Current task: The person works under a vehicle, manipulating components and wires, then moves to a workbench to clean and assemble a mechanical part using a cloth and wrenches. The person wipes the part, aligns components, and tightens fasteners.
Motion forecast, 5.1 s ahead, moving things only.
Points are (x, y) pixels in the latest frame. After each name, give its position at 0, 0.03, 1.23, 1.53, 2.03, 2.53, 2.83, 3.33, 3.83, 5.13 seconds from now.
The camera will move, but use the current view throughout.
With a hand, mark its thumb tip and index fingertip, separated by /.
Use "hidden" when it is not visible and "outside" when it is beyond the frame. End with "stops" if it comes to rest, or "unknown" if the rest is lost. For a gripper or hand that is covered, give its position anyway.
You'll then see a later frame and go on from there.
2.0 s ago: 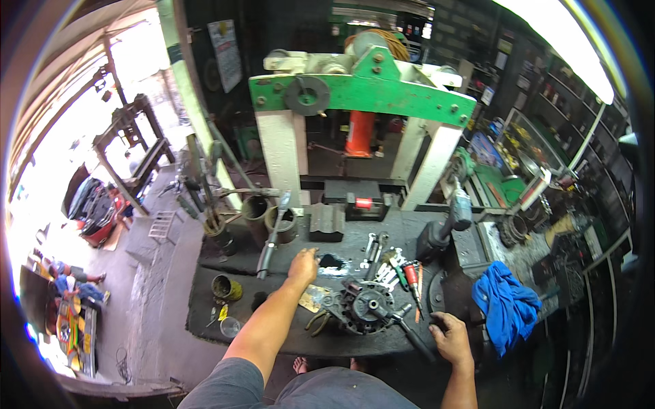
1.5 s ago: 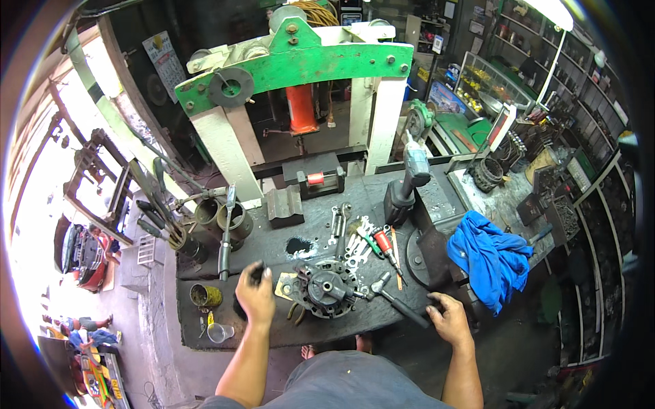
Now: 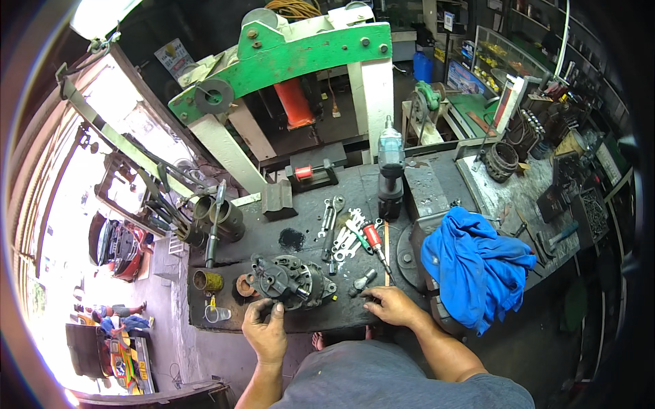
Y-shaped socket wrench: hidden hidden hidden hidden hidden hidden hidden (550, 103) (600, 134) (434, 366)
left hand: (282, 305)/(271, 304) (283, 305)/(272, 304) (278, 288)/(270, 285) (277, 288)/(271, 285) (470, 338)/(476, 330) (591, 204)/(595, 191) (564, 123)/(563, 121) (552, 119)/(550, 115) (600, 149)/(605, 144) outside
right hand: (365, 307)/(362, 293) (365, 307)/(363, 293) (385, 344)/(389, 332) (413, 374)/(417, 363) (497, 386)/(501, 378) (525, 379)/(527, 376) (548, 357)/(547, 357) (561, 331)/(561, 333) (561, 328)/(561, 327) (436, 372)/(437, 366)

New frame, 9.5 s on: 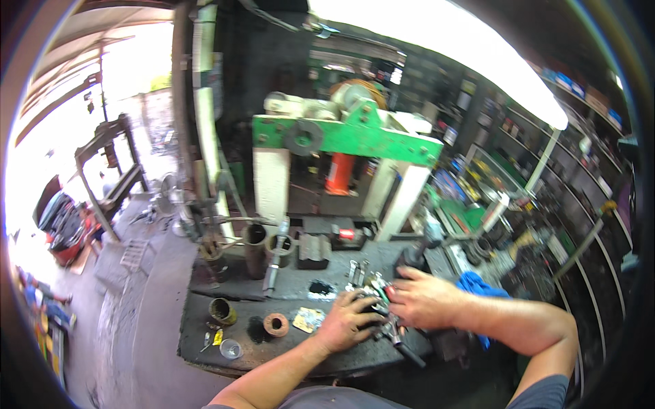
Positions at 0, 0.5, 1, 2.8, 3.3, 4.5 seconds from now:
dark metal alternator: (370, 315) (383, 312) (380, 310) (383, 308) (383, 310) (374, 311)
left hand: (372, 330)/(382, 317) (379, 325)/(385, 313) (385, 322)/(387, 313) (383, 325)/(390, 310) (383, 325)/(390, 311) (375, 327)/(381, 303)
right hand: (399, 319)/(403, 307) (396, 300)/(401, 300) (392, 307)/(391, 298) (395, 296)/(392, 287) (397, 322)/(384, 310) (394, 324)/(401, 312)

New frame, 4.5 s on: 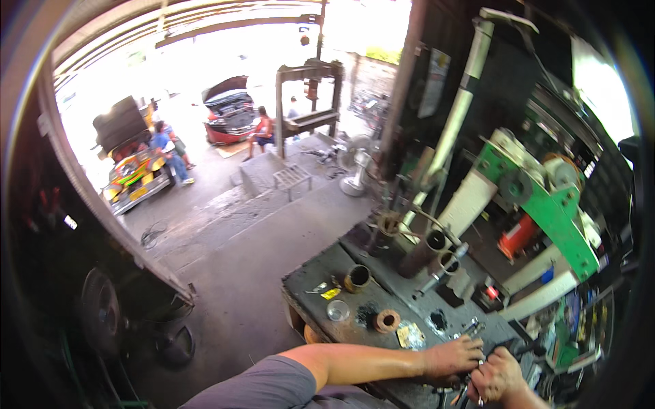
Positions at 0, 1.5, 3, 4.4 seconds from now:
dark metal alternator: (466, 368) (458, 364) (481, 365) (484, 371)
Y-shaped socket wrench: (478, 380) (500, 365) (502, 368) (499, 375)
left hand: (453, 382)/(476, 366) (441, 373)/(471, 343) (474, 378)/(480, 362) (477, 379)/(483, 371)
right hand: (472, 389)/(488, 384) (497, 374)/(495, 371) (490, 368)/(492, 356) (494, 371)/(501, 384)

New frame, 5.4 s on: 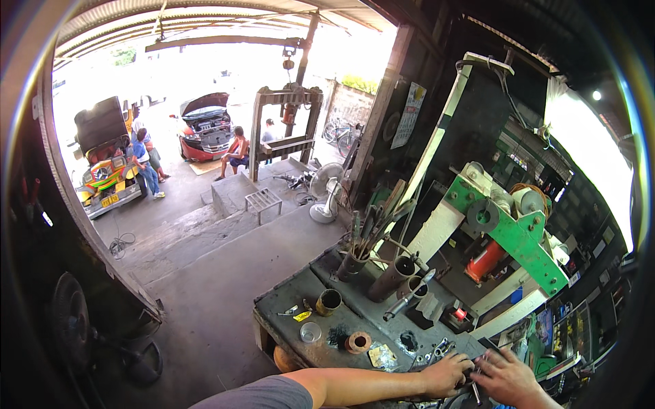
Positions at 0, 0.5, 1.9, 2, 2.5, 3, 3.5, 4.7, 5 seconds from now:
dark metal alternator: (461, 381) (461, 380) (459, 383) (458, 382) (458, 382) (462, 379) (466, 378) (444, 380) (438, 384)
Y-shaped socket wrench: (474, 380) (473, 382) (474, 381) (474, 382) (475, 381) (481, 379) (484, 372) (469, 383) (456, 393)
right hand: (484, 382)/(481, 368) (480, 387)/(474, 375) (471, 389)/(481, 386) (471, 385)/(480, 386) (472, 384)/(477, 391) (481, 373)/(482, 385) (488, 370)/(493, 371) (466, 397)/(471, 387) outside

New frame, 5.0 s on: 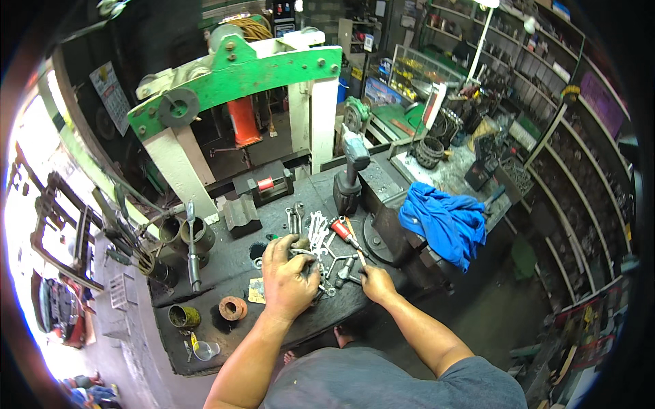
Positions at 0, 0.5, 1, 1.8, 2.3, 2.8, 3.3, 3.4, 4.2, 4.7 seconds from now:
dark metal alternator: (305, 276) (303, 277) (303, 271) (304, 273) (305, 273) (308, 273) (318, 262) (318, 257) (313, 268) (307, 272)
Y-shaped socket wrench: (335, 260) (339, 256) (348, 233) (317, 265) (341, 252) (303, 294) (273, 297) (266, 302) (251, 287) (314, 276)
left hand: (315, 269)/(311, 259) (311, 271)/(304, 259) (317, 270)/(309, 252) (329, 274)/(303, 235) (328, 275)/(303, 236) (326, 275)/(313, 250) (330, 263)/(320, 247) (329, 259)/(321, 244) (329, 268)/(319, 258) (322, 270)/(312, 257)
right hand: (359, 275)/(360, 270) (335, 256)/(331, 250) (345, 237)/(341, 229) (363, 242)/(336, 193) (361, 245)/(344, 196) (339, 265)/(330, 259) (333, 260)/(336, 241) (337, 261)/(336, 243) (327, 259)/(337, 248) (318, 252)/(327, 244)

